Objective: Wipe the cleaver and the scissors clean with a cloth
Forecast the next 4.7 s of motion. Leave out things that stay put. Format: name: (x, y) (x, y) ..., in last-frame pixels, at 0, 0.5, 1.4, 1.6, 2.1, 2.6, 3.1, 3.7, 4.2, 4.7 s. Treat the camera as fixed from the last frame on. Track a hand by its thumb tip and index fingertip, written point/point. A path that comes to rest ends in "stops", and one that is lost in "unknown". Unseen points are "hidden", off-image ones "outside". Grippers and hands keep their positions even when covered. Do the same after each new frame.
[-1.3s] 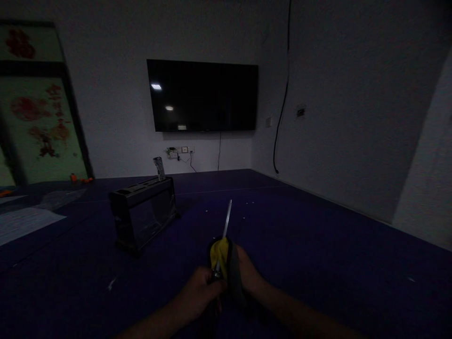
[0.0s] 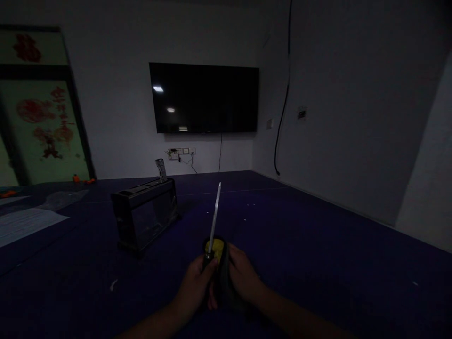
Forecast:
steel cleaver: (212, 234) (215, 235) (222, 237) (221, 237) (221, 237) stops
left hand: (216, 258)/(220, 267) (217, 256)/(220, 272) (220, 261)/(220, 279) stops
right hand: (221, 256)/(209, 255) (223, 256)/(210, 257) (222, 260)/(212, 264) (223, 260)/(212, 264) (224, 261)/(213, 265) (223, 260)/(214, 266) stops

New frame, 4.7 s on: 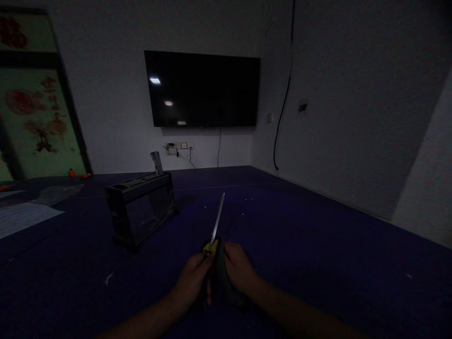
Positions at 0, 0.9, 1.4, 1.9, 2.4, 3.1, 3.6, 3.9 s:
left hand: (214, 251)/(216, 270) (214, 251)/(216, 270) (214, 250)/(216, 270) (219, 260)/(216, 276) (222, 267)/(218, 277) stops

